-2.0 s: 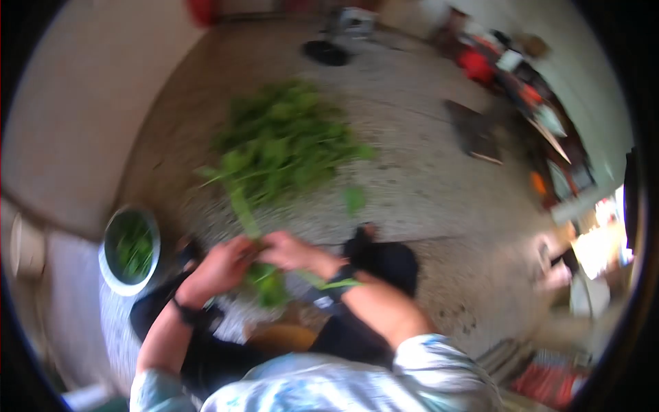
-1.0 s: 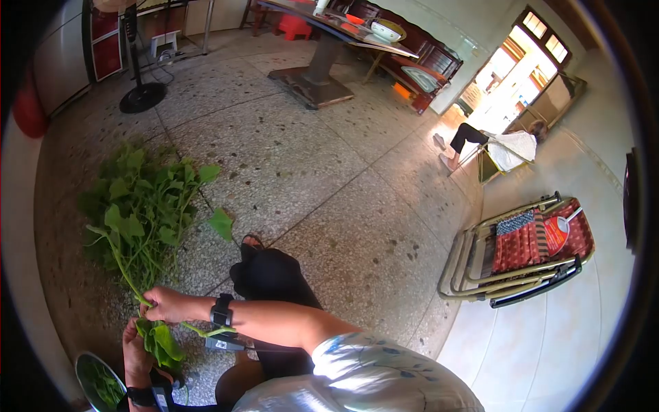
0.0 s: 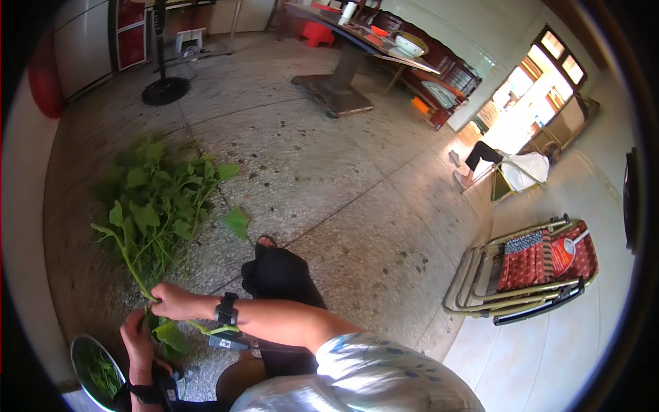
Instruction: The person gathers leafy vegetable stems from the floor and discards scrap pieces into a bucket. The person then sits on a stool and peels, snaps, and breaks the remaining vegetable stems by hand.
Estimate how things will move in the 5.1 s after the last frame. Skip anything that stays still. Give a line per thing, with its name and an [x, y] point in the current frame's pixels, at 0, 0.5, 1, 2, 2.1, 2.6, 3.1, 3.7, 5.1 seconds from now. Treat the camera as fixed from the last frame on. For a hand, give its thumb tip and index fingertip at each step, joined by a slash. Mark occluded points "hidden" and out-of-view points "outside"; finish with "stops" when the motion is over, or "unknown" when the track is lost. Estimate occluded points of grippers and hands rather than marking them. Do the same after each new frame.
long green vine stem: [145, 293] [142, 277] [139, 271] [140, 252] [140, 251] [138, 270] [137, 272] [138, 280] [149, 254]
left hand: [145, 321]/[146, 315] [79, 321]/[80, 316] [117, 306]/[107, 287] [132, 278]/[129, 276] [131, 284]/[127, 278] [123, 290]/[111, 272] [138, 298]/[134, 290] [136, 306]/[134, 300] [107, 306]/[106, 295]
right hand: [153, 309]/[158, 308] [146, 293]/[150, 296] [135, 287]/[138, 287] [138, 272]/[137, 271] [138, 272]/[139, 273] [142, 285]/[152, 288] [141, 285]/[151, 289] [144, 293]/[151, 292] [149, 275]/[148, 268]

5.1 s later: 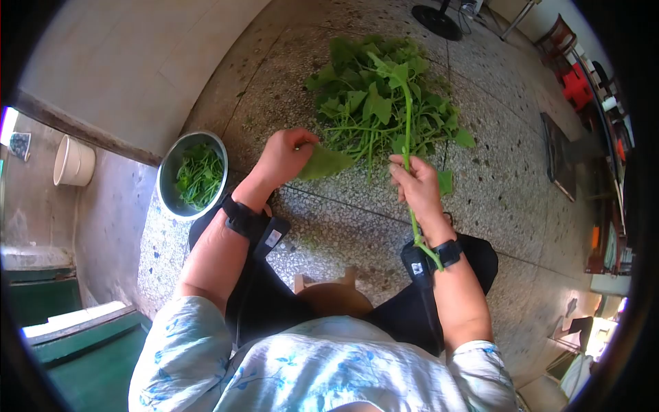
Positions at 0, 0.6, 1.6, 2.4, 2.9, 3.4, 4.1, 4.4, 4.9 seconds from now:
long green vine stem: [407, 154] [364, 158] [439, 134] [396, 133] [377, 136] [379, 134] [385, 129] [393, 129] [400, 130]
broad green leaf: [324, 162] [347, 144] [377, 106] stops
green leaf with stalk: hidden hidden hidden hidden [348, 191] [353, 189] [356, 189] [362, 186] [375, 181]
left hand: [307, 150]/[314, 140] [334, 136]/[334, 135] [362, 114]/[359, 116] [373, 139]/[371, 139] [364, 153]/[362, 155] [368, 150]/[364, 153] [366, 149]/[365, 146] [370, 150]/[368, 146] [372, 153]/[371, 147]
right hand: [390, 170]/[390, 161] [348, 172]/[346, 170] [394, 133]/[391, 132] [379, 147]/[381, 146] [373, 155]/[379, 156] [376, 152]/[382, 154] [375, 150]/[380, 152] [379, 153]/[383, 154] [383, 153]/[386, 155]

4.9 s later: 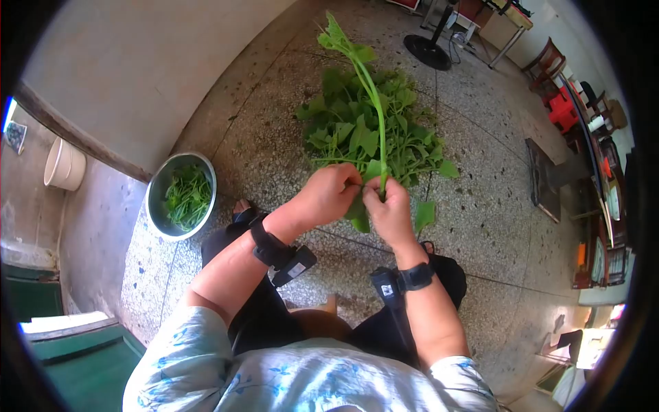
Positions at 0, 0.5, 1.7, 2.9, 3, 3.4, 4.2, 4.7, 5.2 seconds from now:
long green vine stem: [383, 168] [387, 168] [414, 165] [469, 175] [468, 178] [440, 200] [423, 247] [354, 196] [344, 209]
small wooden stool: [317, 322] [317, 322] [317, 322] [332, 338] [335, 340] hidden hidden [345, 343] [345, 343]
green leaf with stalk: [358, 211] [350, 197] [207, 169] [183, 185] stops
left hand: [355, 190]/[355, 183] [345, 176]/[344, 174] [197, 167]/[192, 164] [347, 355]/[356, 356] [355, 346]/[357, 355] [365, 270]/[364, 262] [405, 290]/[407, 279] [363, 208]/[364, 215] [336, 193]/[343, 200]
right hand: [365, 189]/[369, 191] [368, 188]/[370, 192] [394, 187]/[394, 189] [462, 185]/[458, 191] [461, 187]/[456, 193] [428, 208]/[417, 218] [422, 245]/[406, 236] [396, 262]/[390, 244] [379, 244]/[377, 230]

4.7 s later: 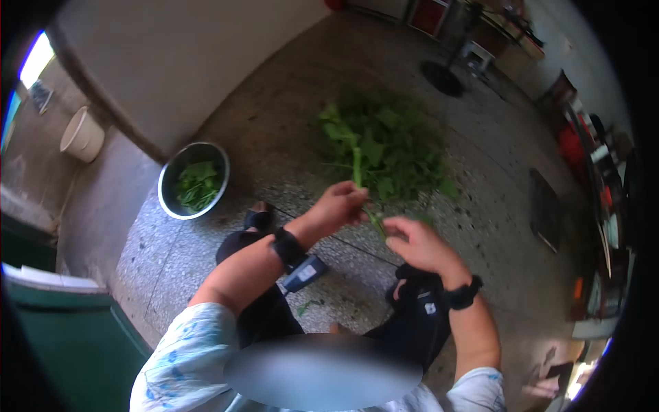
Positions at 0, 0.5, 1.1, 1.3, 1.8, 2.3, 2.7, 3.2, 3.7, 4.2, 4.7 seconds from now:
long green vine stem: [357, 177] [347, 190] [359, 213] [356, 219] [333, 206] [360, 206] [341, 205] [363, 193] [367, 201] [374, 201] [379, 217]
left hand: [364, 189]/[364, 197] [341, 176]/[347, 183] [374, 220]/[372, 214] [378, 226]/[377, 221] [380, 216]/[378, 211] [377, 212]/[380, 206] [379, 206]/[376, 203] [384, 196]/[384, 194] [382, 208]/[384, 199] [384, 208]/[384, 202] [388, 210]/[389, 204]
right hand: [390, 241]/[386, 226] [376, 223]/[375, 212] [399, 216]/[395, 214] [396, 228]/[394, 222] [394, 221]/[395, 220] [416, 207]/[413, 206] [413, 213]/[414, 206] [404, 218]/[407, 205] [389, 208]/[391, 203] [391, 208]/[390, 210] [396, 204]/[394, 212]

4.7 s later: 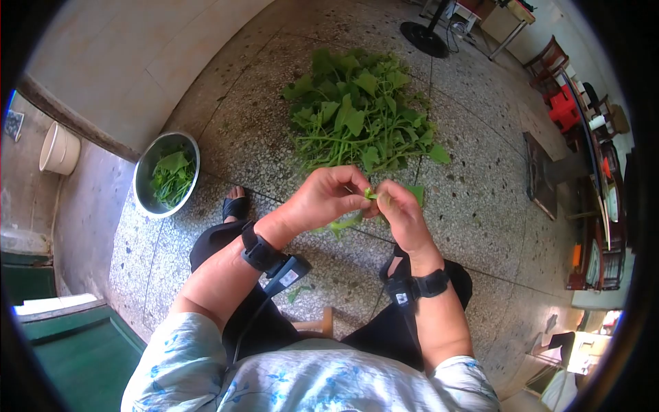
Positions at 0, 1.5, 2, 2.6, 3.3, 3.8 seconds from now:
long green vine stem: [355, 211] [345, 177] [332, 168] [244, 151] [338, 200] [326, 189]
short green stem piece: hidden [359, 216] [380, 219] [475, 197] hidden hidden
left hand: [367, 201]/[368, 194] [317, 148]/[324, 150] [287, 131]/[294, 130] [183, 114]/[182, 111] [359, 202]/[363, 188] [343, 197]/[359, 189]
right hand: [376, 195]/[374, 203] [394, 191]/[391, 199] [432, 191]/[429, 204] [504, 196]/[501, 202] [381, 189]/[370, 180] [371, 198]/[367, 194]

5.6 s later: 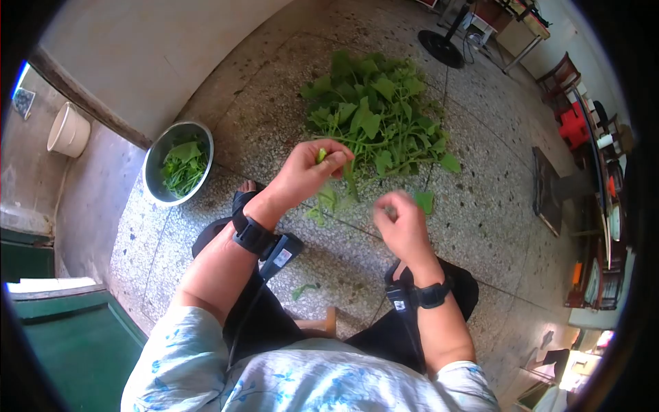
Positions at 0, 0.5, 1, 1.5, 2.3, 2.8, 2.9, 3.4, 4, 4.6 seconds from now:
long green vine stem: [348, 175] [361, 191] [363, 192] [371, 189] [362, 190] [369, 190] [369, 190] [362, 192] [371, 202] [369, 195]
left hand: [346, 155]/[352, 158] [364, 177]/[367, 177] [366, 196]/[367, 187] [367, 177]/[370, 178] [358, 174]/[366, 172] [372, 190]/[375, 184] [373, 191]/[373, 185] [360, 170]/[369, 166] [369, 189]/[379, 180] [366, 185]/[372, 175]
right hand: [374, 214]/[376, 210] [372, 195]/[371, 193] [380, 191]/[378, 192] [405, 186]/[402, 185] [384, 212]/[385, 207] [377, 201]/[381, 200] [378, 200]/[381, 199] [410, 194]/[409, 196] [378, 198]/[381, 195] [390, 190]/[392, 191]

